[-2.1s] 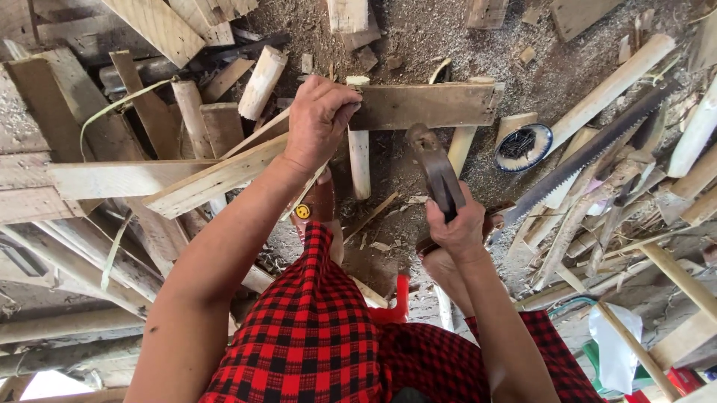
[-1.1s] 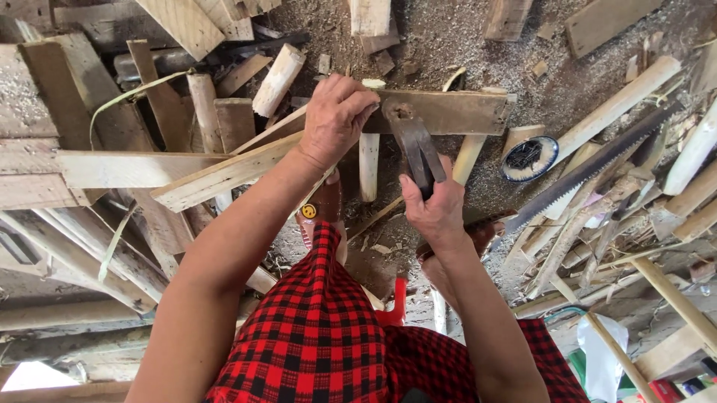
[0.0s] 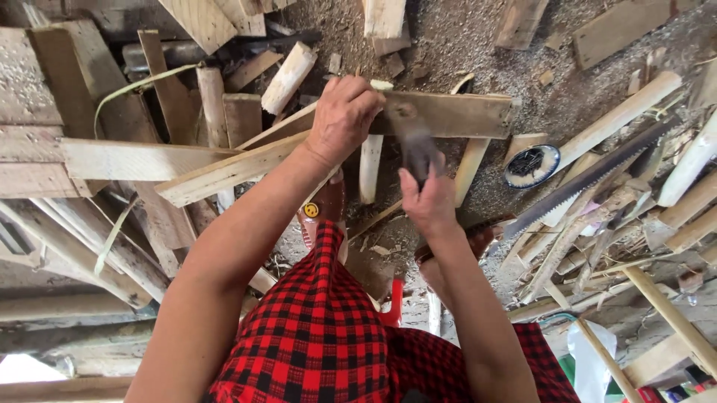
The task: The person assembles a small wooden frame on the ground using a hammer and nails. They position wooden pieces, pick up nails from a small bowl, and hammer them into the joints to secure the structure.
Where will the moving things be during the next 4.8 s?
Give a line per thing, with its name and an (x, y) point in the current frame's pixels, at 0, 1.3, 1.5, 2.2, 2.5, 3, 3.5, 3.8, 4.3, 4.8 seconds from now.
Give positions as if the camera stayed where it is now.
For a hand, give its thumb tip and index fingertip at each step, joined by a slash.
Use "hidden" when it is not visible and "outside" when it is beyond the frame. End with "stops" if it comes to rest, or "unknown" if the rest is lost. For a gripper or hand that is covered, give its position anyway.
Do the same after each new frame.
claw hammer with dark handle: (418, 152) (413, 148) (444, 170) (452, 160) (436, 153) (432, 152) (443, 157) (451, 159) (444, 157) (455, 163)
left hand: (385, 101)/(378, 103) (382, 141)/(383, 86) (382, 139)/(383, 84) (383, 139)/(382, 81) (388, 137)/(384, 80) (394, 103)/(385, 105) (387, 143)/(383, 70) (383, 139)/(384, 86) (400, 99)/(384, 87) (386, 125)/(389, 86)
right hand: (403, 173)/(419, 154) (408, 176)/(417, 141) (422, 172)/(431, 145) (429, 174)/(443, 153) (415, 168)/(443, 153) (412, 172)/(438, 156) (421, 167)/(451, 145) (433, 167)/(443, 153) (425, 166)/(460, 144) (441, 166)/(443, 159)

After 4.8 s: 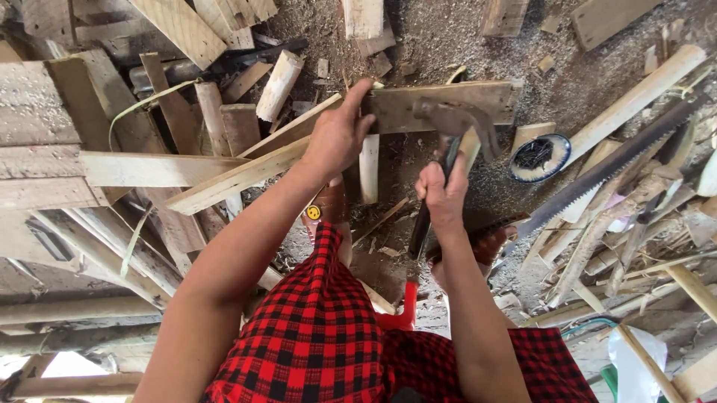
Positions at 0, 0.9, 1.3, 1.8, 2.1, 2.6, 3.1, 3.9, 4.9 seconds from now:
claw hammer with dark handle: (448, 159) (493, 166) (615, 211) (579, 228) (579, 228) (579, 228) (579, 228) (647, 226) (466, 205)
short brown wooden plank: (440, 106) (441, 97) (446, 98) (431, 113) (409, 141) (404, 200) (398, 201) (386, 190) (364, 204)
left hand: (375, 124)/(375, 85) (384, 138)/(376, 79) (376, 133)/(378, 77) (379, 139)/(373, 75) (397, 139)/(364, 75) (409, 165)/(391, 122) (437, 181)/(424, 178) (393, 156)/(421, 177) (388, 173)/(376, 179)
right hand: (433, 162)/(436, 156) (470, 167)/(491, 154) (603, 203)/(638, 204) (428, 141)/(447, 85) (405, 166)/(435, 125) (381, 216)/(421, 181) (437, 218)/(454, 175) (590, 212)/(606, 215) (451, 208)/(458, 184)

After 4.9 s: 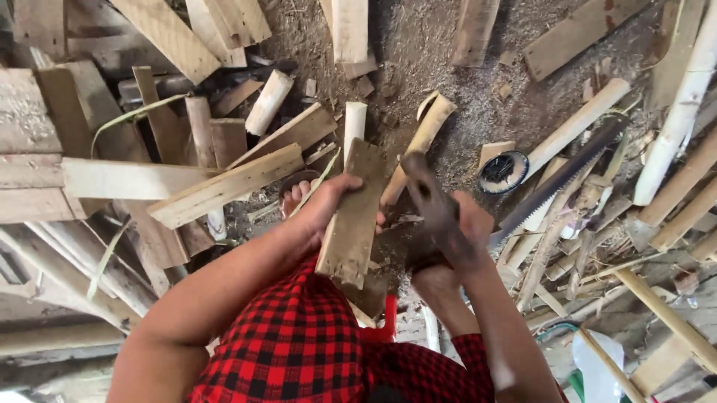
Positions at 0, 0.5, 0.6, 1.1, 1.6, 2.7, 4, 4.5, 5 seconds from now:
claw hammer with dark handle: (440, 215) (408, 191) (400, 189) (454, 178) (565, 249) (559, 232) stops
short brown wooden plank: (353, 213) (346, 203) (341, 201) (341, 205) (377, 175) (413, 139) stops
yellowish round wooden stick: (419, 148) (419, 148) (419, 148) (419, 148) (419, 148) (419, 148) (441, 168) stops
left hand: (373, 184)/(360, 193) (341, 167)/(360, 185) (341, 165)/(353, 180) (346, 170)/(361, 180) (373, 181)/(366, 171) (339, 161)/(352, 116) (352, 165)/(354, 100) (356, 160)/(348, 97) (348, 161)/(341, 110)
right hand: (427, 219)/(432, 197) (403, 204)/(414, 178) (402, 203)/(409, 176) (442, 192)/(453, 172) (587, 234)/(619, 226) (425, 156)/(432, 123) (420, 169)/(433, 126) (438, 157)/(436, 118) (432, 155)/(429, 120)

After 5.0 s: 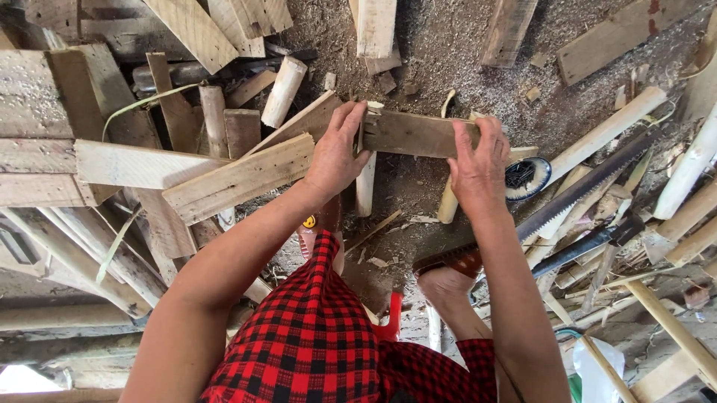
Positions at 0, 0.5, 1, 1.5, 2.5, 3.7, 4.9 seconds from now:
left hand: (367, 156)/(364, 102) (375, 162)/(369, 103) (372, 159)/(373, 104) (374, 160)/(373, 107) (366, 154)/(373, 107) (368, 156)/(370, 108) (382, 129)/(377, 111)
right hand: (455, 154)/(455, 117) (456, 157)/(457, 121) (456, 158)/(457, 120) (432, 160)/(440, 116) (360, 129)/(380, 134) (384, 138)/(387, 137) (404, 152)/(411, 109)

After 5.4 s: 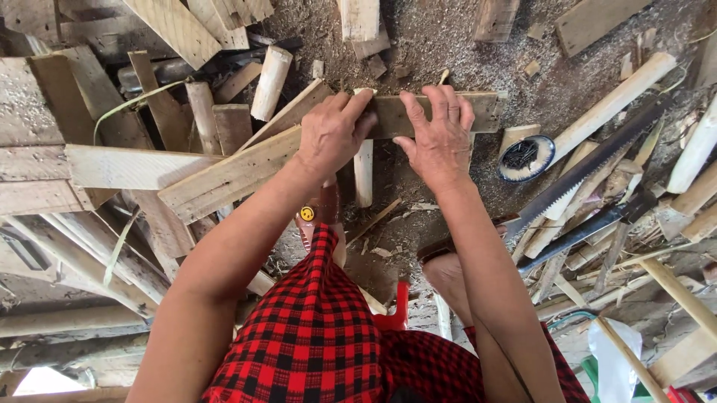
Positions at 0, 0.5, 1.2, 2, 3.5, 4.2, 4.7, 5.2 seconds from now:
claw hammer with dark handle: (592, 226) (592, 226) (592, 219) (422, 179) (422, 154) (408, 179) (392, 145) (409, 147)
short brown wooden plank: (428, 114) (426, 114) (406, 107) (429, 115) stops
left hand: (373, 120)/(368, 93) (366, 149)/(368, 90) (360, 141)/(360, 84) (365, 147)/(367, 94) stops
right hand: (400, 139)/(403, 93) (400, 140)/(407, 94) (564, 220)/(591, 218) (414, 199)/(436, 173) (394, 174)/(414, 153) (391, 192)/(404, 156) (378, 176)/(396, 156) (392, 172)/(410, 143)

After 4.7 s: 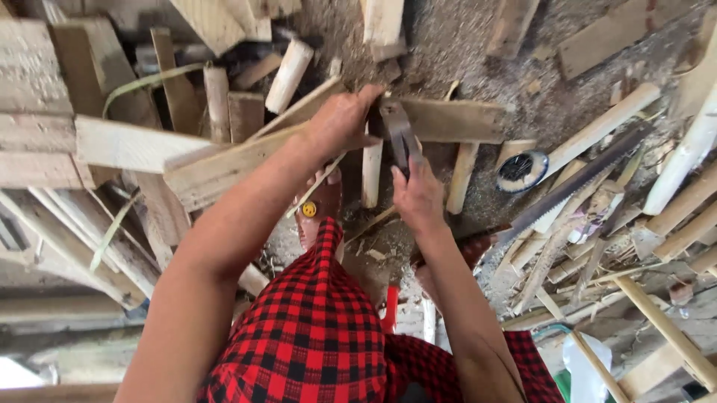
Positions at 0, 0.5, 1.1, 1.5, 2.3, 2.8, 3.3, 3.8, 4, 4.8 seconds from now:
claw hammer with dark handle: (403, 143) (418, 147) (577, 203) (599, 222) (566, 243) stops
short brown wooden plank: (439, 121) (441, 117) (425, 119) (426, 115) (395, 110) (390, 109) (415, 113) (410, 118) stops
left hand: (376, 143)/(379, 93) (376, 145)/(378, 93) (368, 148)/(373, 100) (409, 168)/(451, 116) (461, 162)/(485, 113) (456, 156)/(486, 111) (487, 159)/(517, 112) (451, 216)/(443, 206) (429, 183)/(433, 175) (525, 166)/(519, 161)
right hand: (389, 171)/(408, 152) (402, 169)/(422, 142) (553, 233)/(565, 226) (598, 252)/(629, 245) (469, 197)/(493, 166) (456, 195)/(482, 165) (523, 229)/(527, 201) (521, 221)/(523, 202) (513, 218)/(514, 205) (480, 215)/(477, 207)

